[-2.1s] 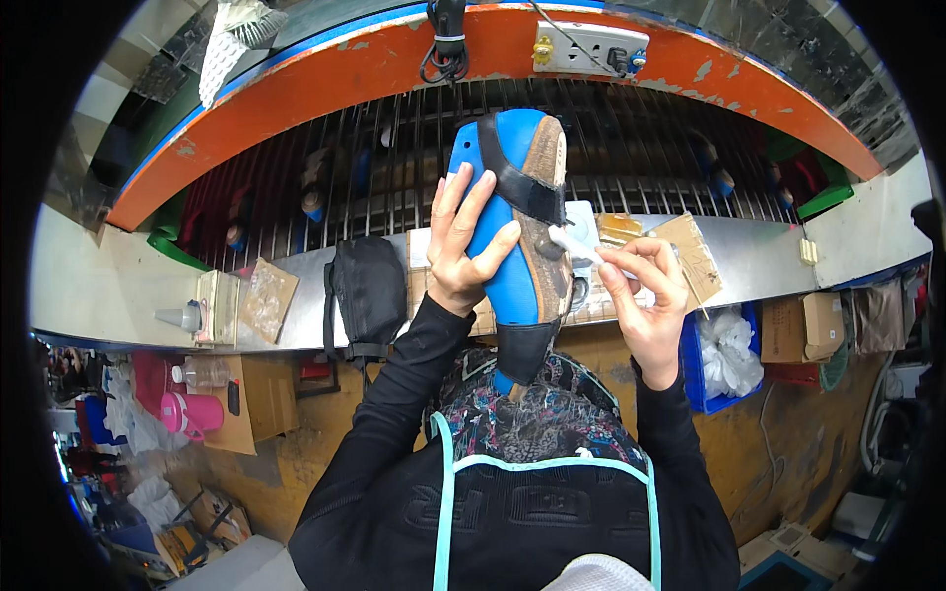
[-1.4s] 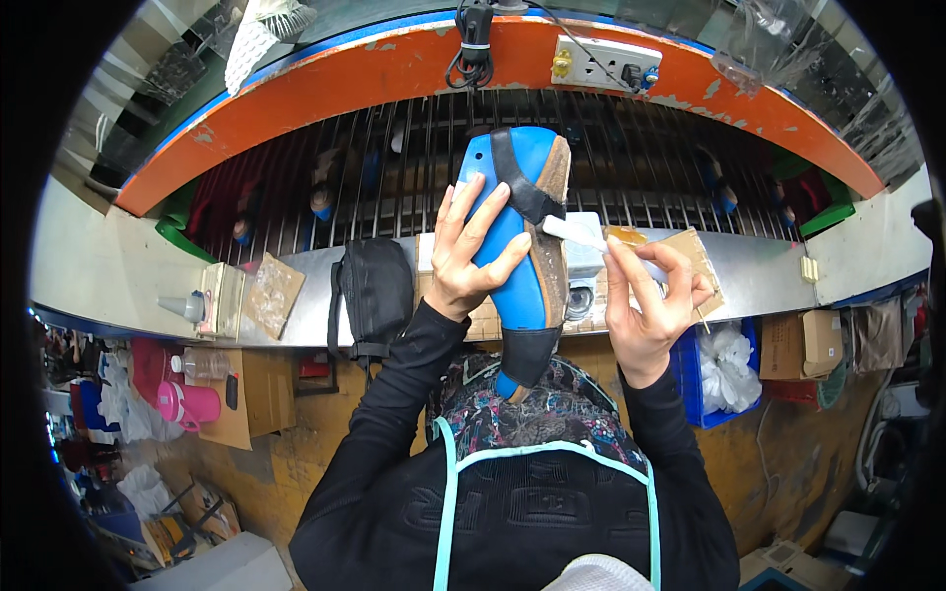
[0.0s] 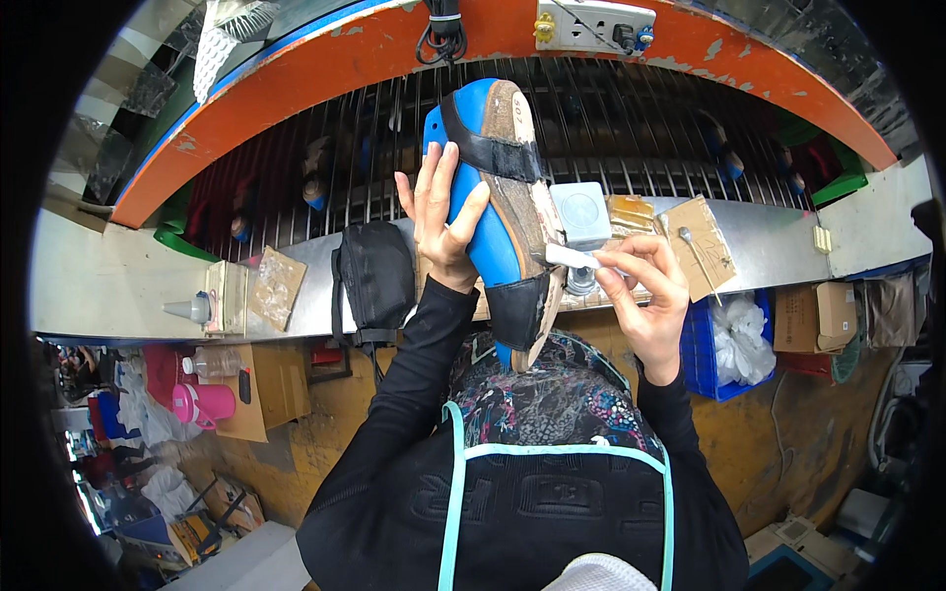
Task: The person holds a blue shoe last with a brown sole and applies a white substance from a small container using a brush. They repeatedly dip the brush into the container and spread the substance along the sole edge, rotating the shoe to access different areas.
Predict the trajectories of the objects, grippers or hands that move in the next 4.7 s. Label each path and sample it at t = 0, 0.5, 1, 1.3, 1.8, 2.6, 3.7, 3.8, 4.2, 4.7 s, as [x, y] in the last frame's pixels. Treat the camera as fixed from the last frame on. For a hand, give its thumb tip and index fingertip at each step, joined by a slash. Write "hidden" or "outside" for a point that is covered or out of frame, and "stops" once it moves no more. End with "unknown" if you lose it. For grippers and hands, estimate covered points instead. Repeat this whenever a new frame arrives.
sandal on blue shoe last: [500, 219] [502, 214] [498, 205] [503, 205] [511, 204] [520, 201] [522, 207] [525, 210] [547, 215] [557, 223]
white glue brush: [576, 259] [584, 230] [587, 248] [584, 271] [587, 229] [593, 263] [583, 245] [584, 246] [588, 233] [579, 215]
left hand: [493, 197]/[490, 186] [496, 191]/[481, 177] [514, 190]/[466, 162] [518, 190]/[479, 160] [513, 185]/[492, 160] [513, 182]/[494, 147] [502, 200]/[492, 160] [504, 201]/[496, 161] [534, 212]/[522, 177] [564, 275]/[552, 223]
right hand: [597, 273]/[599, 253] [607, 250]/[605, 233] [602, 269]/[598, 253] [594, 284]/[593, 267] [604, 248]/[605, 229] [600, 268]/[600, 250] [595, 259]/[596, 239] [595, 259]/[595, 240] [600, 247]/[600, 226] [593, 228]/[591, 210]

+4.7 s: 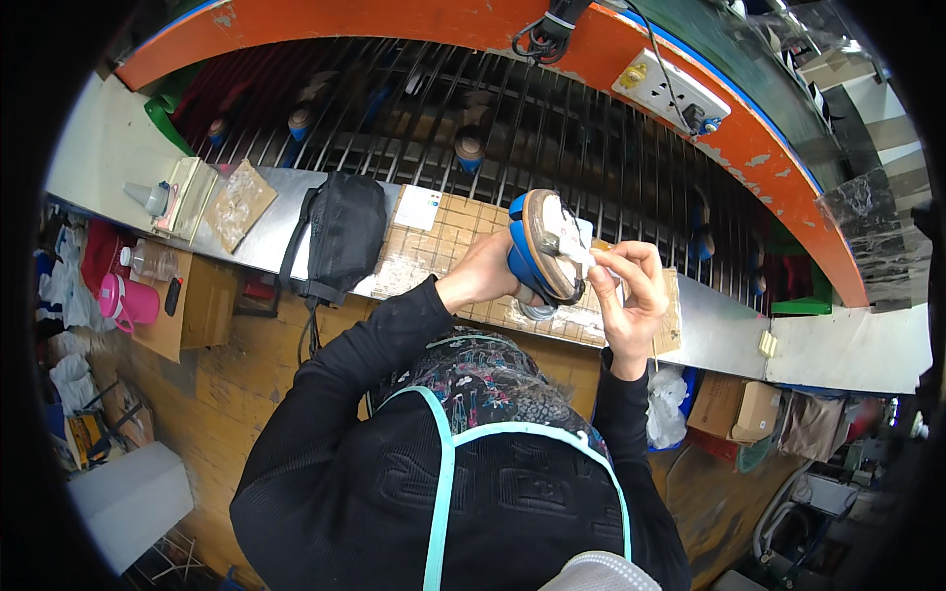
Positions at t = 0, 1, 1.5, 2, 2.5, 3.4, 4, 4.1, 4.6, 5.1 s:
sandal on blue shoe last: [545, 248] [553, 286] [527, 292] [446, 239] [412, 247] [512, 254] [504, 257] [501, 254] [486, 251] [491, 248]
white glue brush: [581, 254] [590, 268] [578, 291] [568, 327] [550, 308] [576, 275] [560, 251] [557, 238] [545, 218] [546, 252]
left hand: [535, 299]/[540, 246] [528, 363]/[561, 327] [508, 358]/[546, 315] [368, 186]/[489, 208] [415, 213]/[470, 219] [490, 200]/[529, 228] [497, 250]/[506, 233] [495, 252]/[500, 230] [473, 232]/[490, 230] [472, 196]/[505, 220]
right hand: [589, 271]/[594, 254] [604, 271]/[606, 254] [598, 297]/[600, 287] [578, 343]/[580, 343] [563, 320]/[565, 322] [589, 302]/[600, 290] [571, 275]/[582, 261] [569, 267]/[582, 252] [563, 243]/[576, 228] [572, 257]/[583, 243]

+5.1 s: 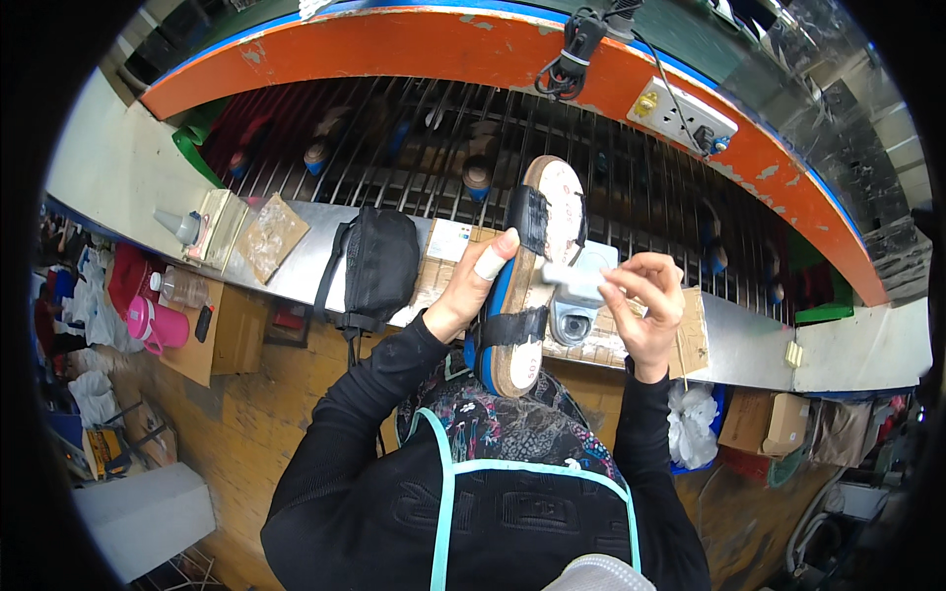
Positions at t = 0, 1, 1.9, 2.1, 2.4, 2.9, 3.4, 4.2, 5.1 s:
sandal on blue shoe last: [525, 276] [546, 266] [530, 261] [528, 259] [524, 257] [513, 267] [492, 258] [499, 251] [501, 240]
white glue brush: [576, 278] [590, 258] [571, 284] [568, 288] [564, 298] [562, 266] [547, 318] [547, 290] [551, 295]
left hand: [506, 228]/[536, 249] [535, 226]/[546, 246] [520, 211]/[538, 235] [518, 206]/[537, 230] [513, 202]/[534, 228] [489, 200]/[530, 220] [464, 204]/[495, 223] [481, 203]/[501, 225] [489, 193]/[502, 208]
right hand: [601, 281]/[610, 267] [607, 286]/[617, 273] [587, 304]/[598, 290] [586, 308]/[596, 293] [581, 313]/[589, 297] [591, 270]/[593, 258] [563, 332]/[564, 319] [564, 307]/[572, 293] [573, 317]/[579, 302]

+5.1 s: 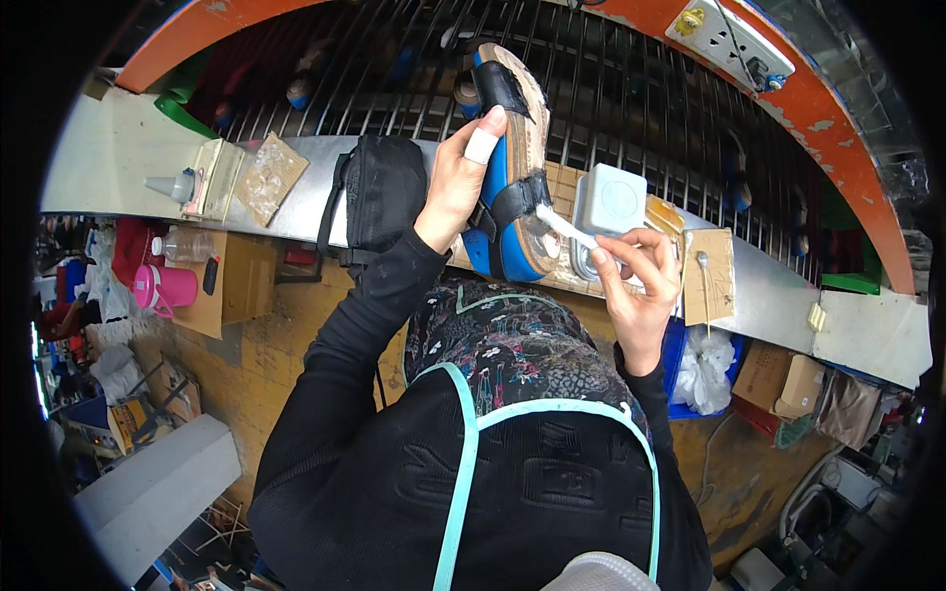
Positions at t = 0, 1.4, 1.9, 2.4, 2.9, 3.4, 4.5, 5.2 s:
sandal on blue shoe last: [513, 165] [538, 259] [534, 192] [547, 193] [544, 196] [479, 189] [541, 298] [548, 298]
white glue brush: [571, 230] [565, 250] [562, 253] [635, 181] [633, 136] [678, 257] [567, 250] [564, 252]
left hand: [497, 112]/[515, 130] [541, 203]/[581, 263] [512, 124]/[564, 149] [539, 145]/[554, 166] [538, 158]/[537, 171] [470, 162]/[521, 182] [581, 262]/[591, 362] [544, 216]/[589, 302]
right hand: [595, 256]/[602, 240] [597, 245]/[596, 221] [592, 268]/[600, 253] [632, 206]/[628, 203] [555, 178]/[611, 172] [634, 262]/[660, 278] [607, 256]/[601, 237] [606, 262]/[597, 241]

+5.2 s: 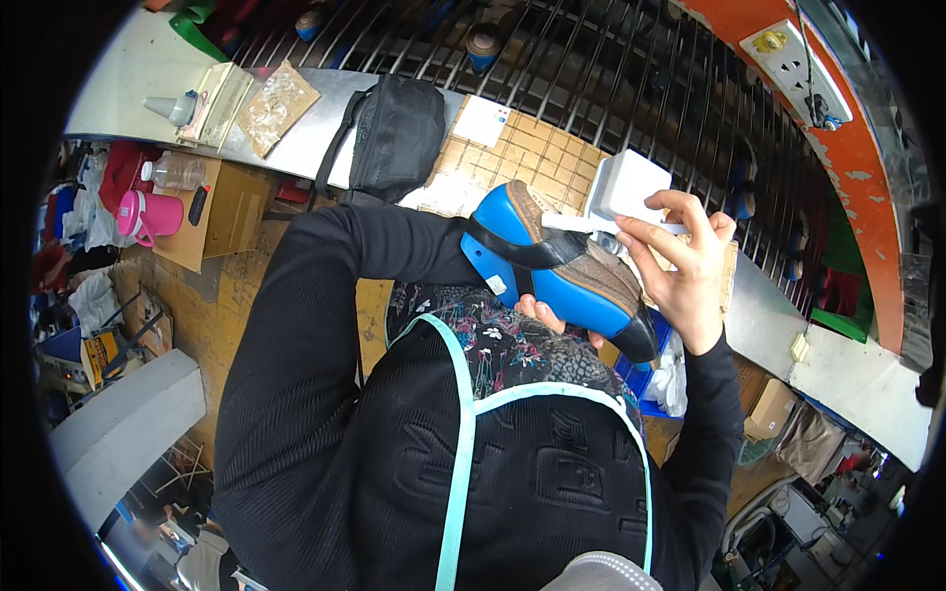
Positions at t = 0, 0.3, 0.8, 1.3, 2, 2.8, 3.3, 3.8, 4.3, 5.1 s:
sandal on blue shoe last: [559, 269] [560, 261] [554, 267] [558, 269] [531, 187] [474, 84] [513, 106] [589, 115] [580, 132] [603, 98]
white glue brush: [587, 225] [585, 219] [583, 220] [594, 233] [734, 214] [558, 157] [715, 199] [740, 205] hidden hidden
left hand: [570, 183]/[601, 281] [566, 175]/[601, 268] [563, 174]/[601, 267] [566, 178]/[602, 271] [548, 146]/[604, 202] [441, 77]/[505, 103] [471, 88]/[523, 116] [574, 97]/[601, 119] [560, 111]/[578, 129] [541, 148]/[553, 153]
right hand: [628, 244]/[624, 221] [625, 247]/[624, 226] [617, 237]/[618, 214] [629, 238]/[629, 218] [708, 227]/[688, 230] [548, 183]/[541, 185] [710, 199]/[682, 188] [729, 200]/[722, 197] [716, 204]/[724, 210] [641, 82]/[647, 76]

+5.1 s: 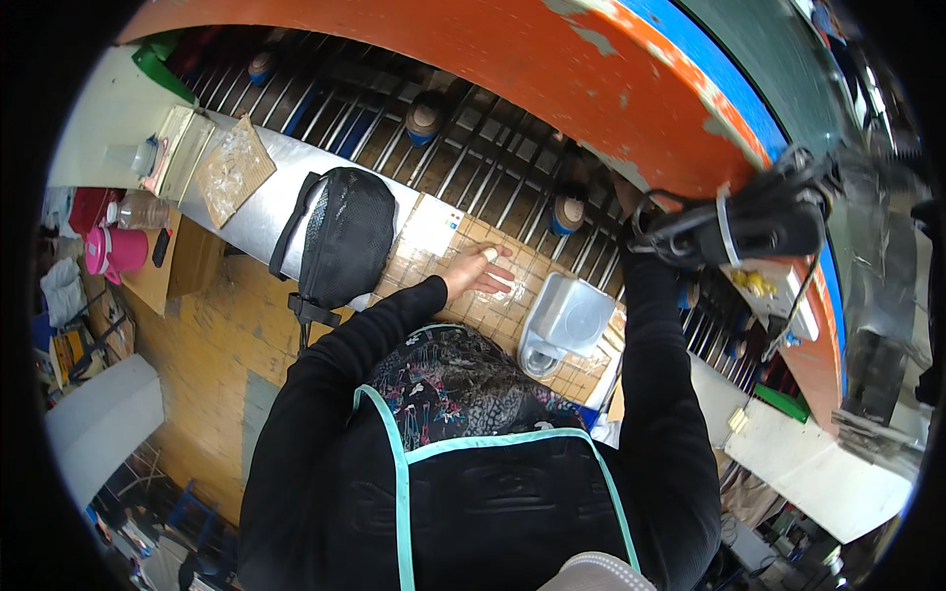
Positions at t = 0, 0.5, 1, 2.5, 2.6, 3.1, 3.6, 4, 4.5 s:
white glue brush: hidden hidden hidden [550, 353] [552, 352] [547, 348] [546, 359] [565, 367] [610, 418]
sandal on blue shoe last: [689, 293] [689, 293] [672, 292] [473, 445] [447, 467] [508, 483] [540, 519] [581, 497] [615, 535]
left hand: [497, 252]/[508, 253] [489, 264]/[507, 254] [493, 249]/[498, 253] [394, 524]/[326, 328] [399, 539]/[283, 385] [457, 380]/[388, 285] [476, 367]/[480, 338] [524, 351]/[536, 344] [580, 385]/[593, 398]
right hand: [612, 176]/[620, 166] [626, 212]/[639, 199] [671, 277]/[688, 267] [554, 372]/[558, 371] [559, 369]/[563, 368] [552, 365]/[555, 364] [555, 367]/[552, 368] [566, 378]/[569, 373] [603, 434]/[622, 427]

